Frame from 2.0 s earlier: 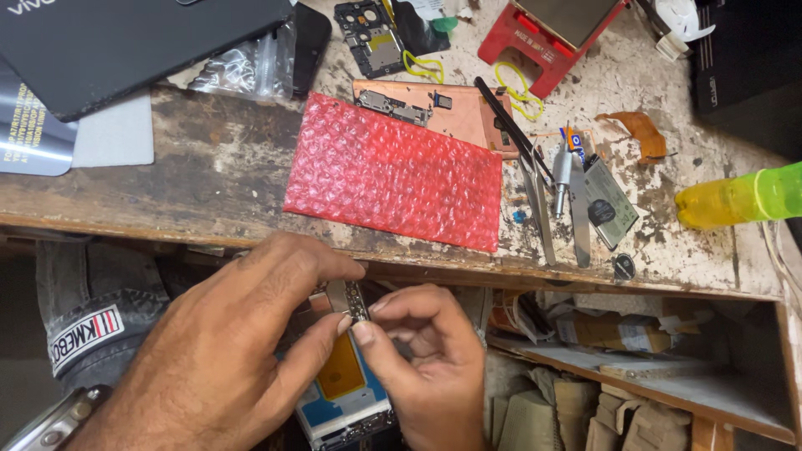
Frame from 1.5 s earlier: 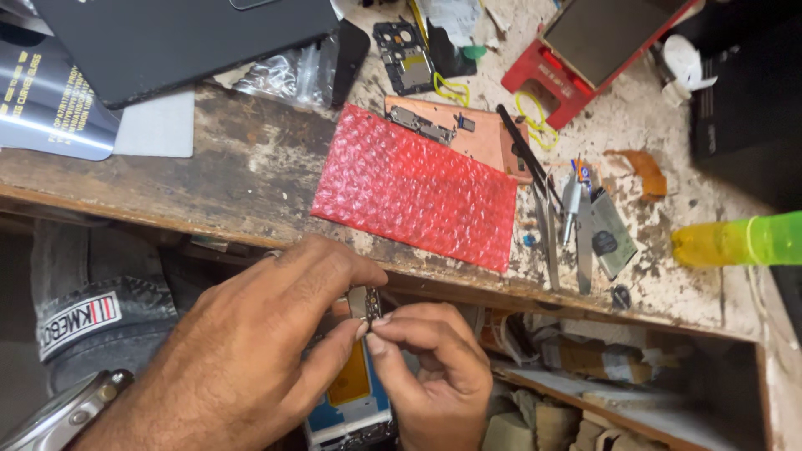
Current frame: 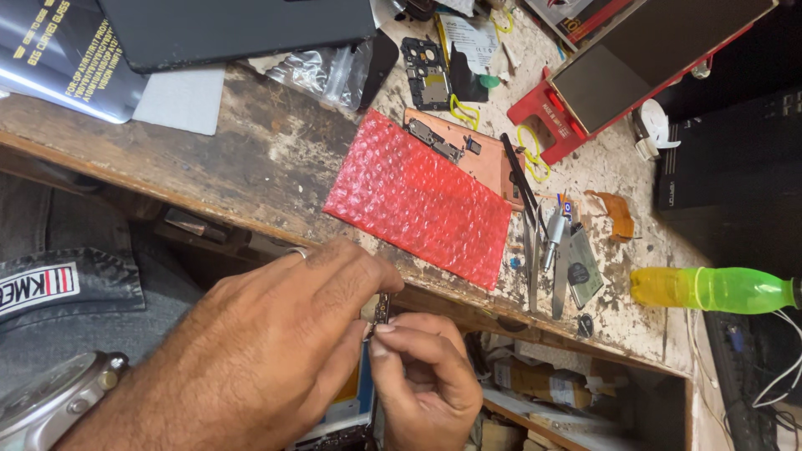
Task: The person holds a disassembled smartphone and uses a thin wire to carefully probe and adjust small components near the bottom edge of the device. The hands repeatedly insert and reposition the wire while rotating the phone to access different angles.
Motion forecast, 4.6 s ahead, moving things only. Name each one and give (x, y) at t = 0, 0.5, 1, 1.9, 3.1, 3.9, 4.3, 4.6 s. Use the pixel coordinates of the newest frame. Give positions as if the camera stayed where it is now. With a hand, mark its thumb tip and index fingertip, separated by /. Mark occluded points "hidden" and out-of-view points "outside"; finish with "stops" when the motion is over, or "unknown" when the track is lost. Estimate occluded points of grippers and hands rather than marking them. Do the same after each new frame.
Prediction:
left hand: (361, 334)/(387, 269) (358, 337)/(385, 279) (356, 338)/(358, 271) (373, 325)/(363, 260) (368, 330)/(358, 267) (363, 335)/(353, 270) (368, 341)/(357, 271) (363, 342)/(348, 272)
right hand: (378, 347)/(387, 337) (380, 347)/(416, 320) (373, 349)/(411, 326) stops

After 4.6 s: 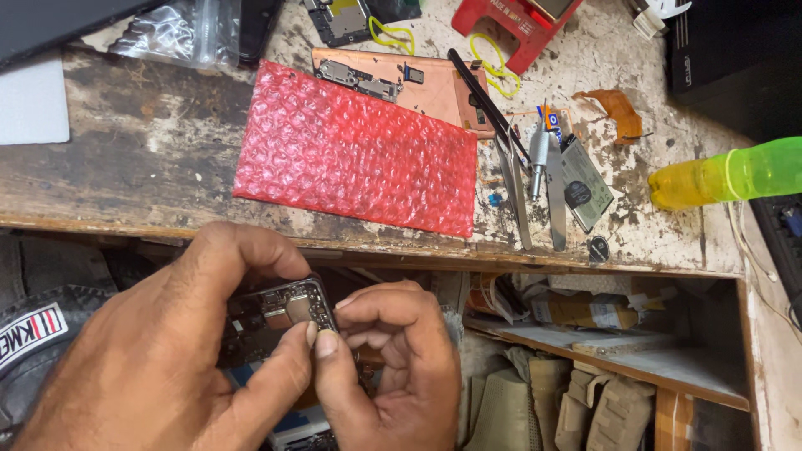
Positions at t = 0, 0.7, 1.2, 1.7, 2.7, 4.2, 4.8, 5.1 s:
disassembled smartphone: (283, 357) (289, 364) (291, 367) (283, 362) (282, 363) (295, 357) (305, 361) (304, 364)
left hand: (301, 336)/(273, 261) (301, 341)/(292, 286) (288, 341)/(280, 266) (289, 328)/(283, 246) (285, 317)/(283, 240) (302, 323)/(294, 249) (309, 329)/(314, 243) (314, 336)/(313, 250)
right hand: (325, 335)/(351, 308) (331, 340)/(358, 311) (337, 341)/(360, 296) (327, 339)/(354, 286) (339, 340)/(352, 281) (336, 322)/(351, 275) (348, 322)/(343, 262) (343, 318)/(330, 260)

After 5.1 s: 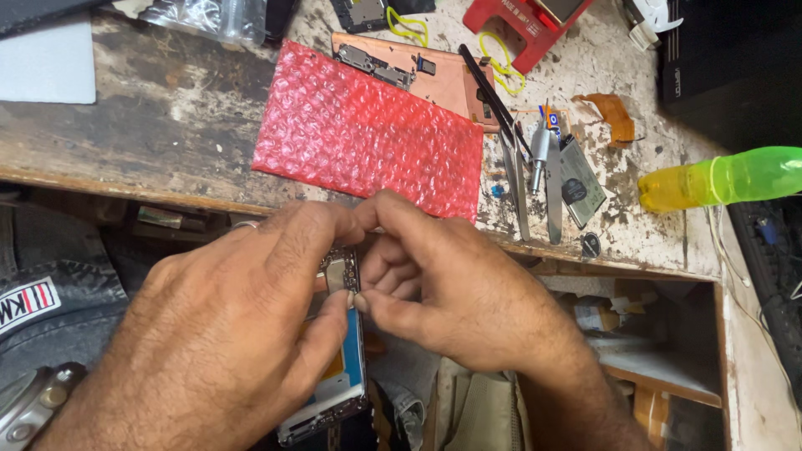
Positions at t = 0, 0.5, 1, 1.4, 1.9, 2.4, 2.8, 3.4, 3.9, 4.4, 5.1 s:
disassembled smartphone: (322, 341) (314, 343) (311, 348) (316, 344) (310, 341) (309, 324) (291, 275) (360, 184) (356, 175) stops
left hand: (330, 314)/(330, 232) (316, 299)/(309, 238) (316, 307)/(317, 246) (311, 299)/(305, 246) (313, 291)/(312, 235) (283, 281)/(255, 161) (270, 239)/(267, 198) (348, 137)/(348, 107) (334, 150)/(323, 109) (330, 147)/(321, 97) (330, 168)/(315, 119)
right hand: (362, 296)/(349, 240) (348, 302)/(337, 235) (351, 308)/(346, 243) (358, 301)/(346, 239) (357, 315)/(339, 237) (360, 297)/(366, 223) (349, 266)/(365, 189) (417, 180)/(421, 142) (413, 168)/(416, 142) (407, 184)/(409, 150) (413, 167)/(409, 146)

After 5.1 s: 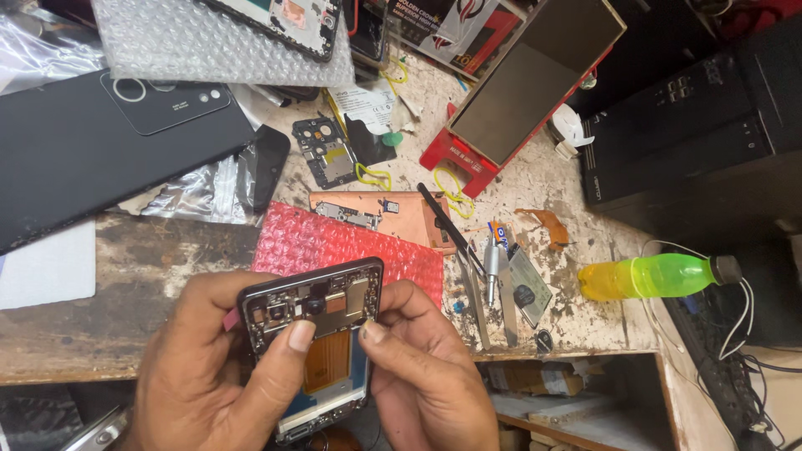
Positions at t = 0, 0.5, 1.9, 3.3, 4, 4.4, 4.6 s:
left hand: (298, 338)/(283, 292) (308, 311)/(299, 270) (308, 295)/(293, 258) (315, 293)/(298, 258) (318, 294)/(306, 260) (312, 288)/(294, 251) (311, 287)/(291, 252)
right hand: (375, 329)/(371, 304) (387, 327)/(389, 288) (385, 307)/(408, 295) (375, 303)/(397, 274) (381, 306)/(403, 282) (382, 305)/(394, 275) (376, 312)/(389, 276)

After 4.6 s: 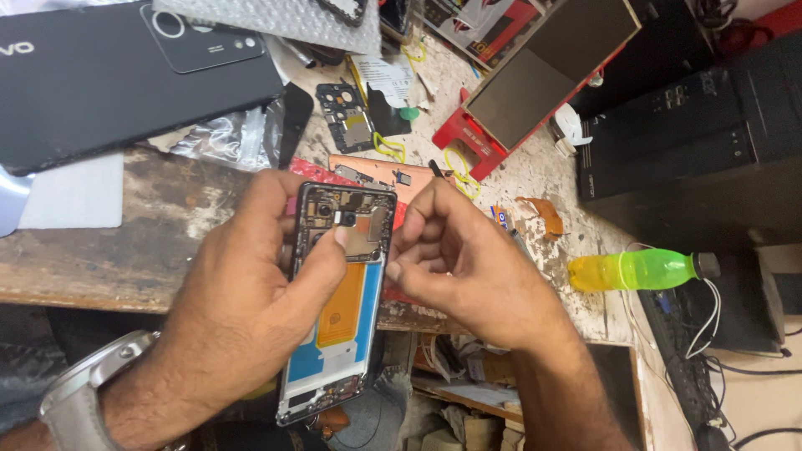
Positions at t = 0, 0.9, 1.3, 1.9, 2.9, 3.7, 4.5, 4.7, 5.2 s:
disassembled smartphone: (336, 294) (335, 288) (341, 289) (336, 291) (337, 287) (331, 286) (325, 291) stops
left hand: (339, 239)/(320, 206) (340, 243)/(315, 207) (342, 243)/(318, 205) (343, 243)/(318, 204) (340, 240)/(318, 208) (332, 236)/(312, 203) (309, 229)/(297, 197) (301, 222)/(291, 187) (300, 217)/(291, 183)
right hand: (392, 271)/(407, 238) (391, 257)/(406, 222) (385, 274)/(400, 227) (390, 257)/(396, 203) (390, 252)/(400, 185) (387, 253)/(386, 186) (455, 295)/(451, 264) (424, 363)/(419, 345) (384, 398)/(386, 360)

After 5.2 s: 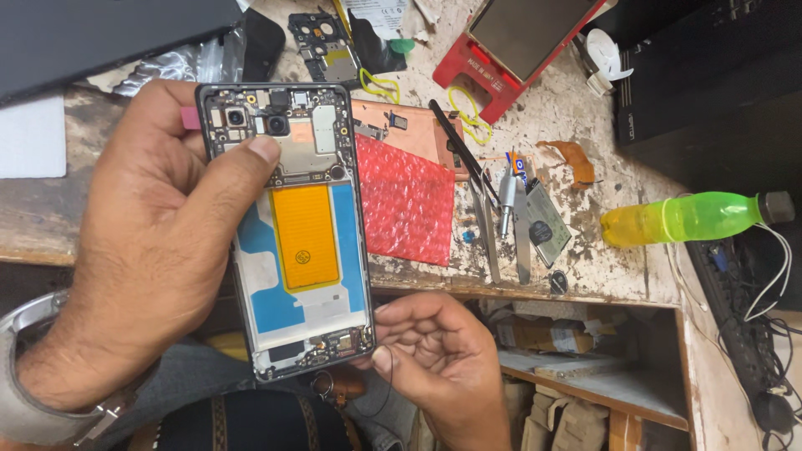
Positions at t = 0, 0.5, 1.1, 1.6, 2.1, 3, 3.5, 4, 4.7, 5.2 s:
thin black wire: (388, 390) (394, 381) (387, 382) (386, 381) (383, 391) (382, 373) (379, 368) (384, 360) (385, 355) (386, 351)
left hand: (264, 143)/(253, 105) (262, 150)/(249, 106) (263, 150)/(247, 108) (259, 147)/(246, 102) (262, 149)/(249, 102) (267, 153)/(247, 109) (273, 150)/(251, 111) (263, 155)/(239, 110) (269, 170)/(226, 114) (275, 166)/(232, 111)
right hand: (382, 353)/(385, 314) (381, 340)/(384, 303) (379, 348)/(387, 330) (392, 338)/(395, 311) (372, 349)/(389, 327) (376, 330)/(391, 317) (378, 328)/(395, 310) (372, 335)/(400, 295) (375, 329)/(401, 301) (376, 326)/(402, 299)

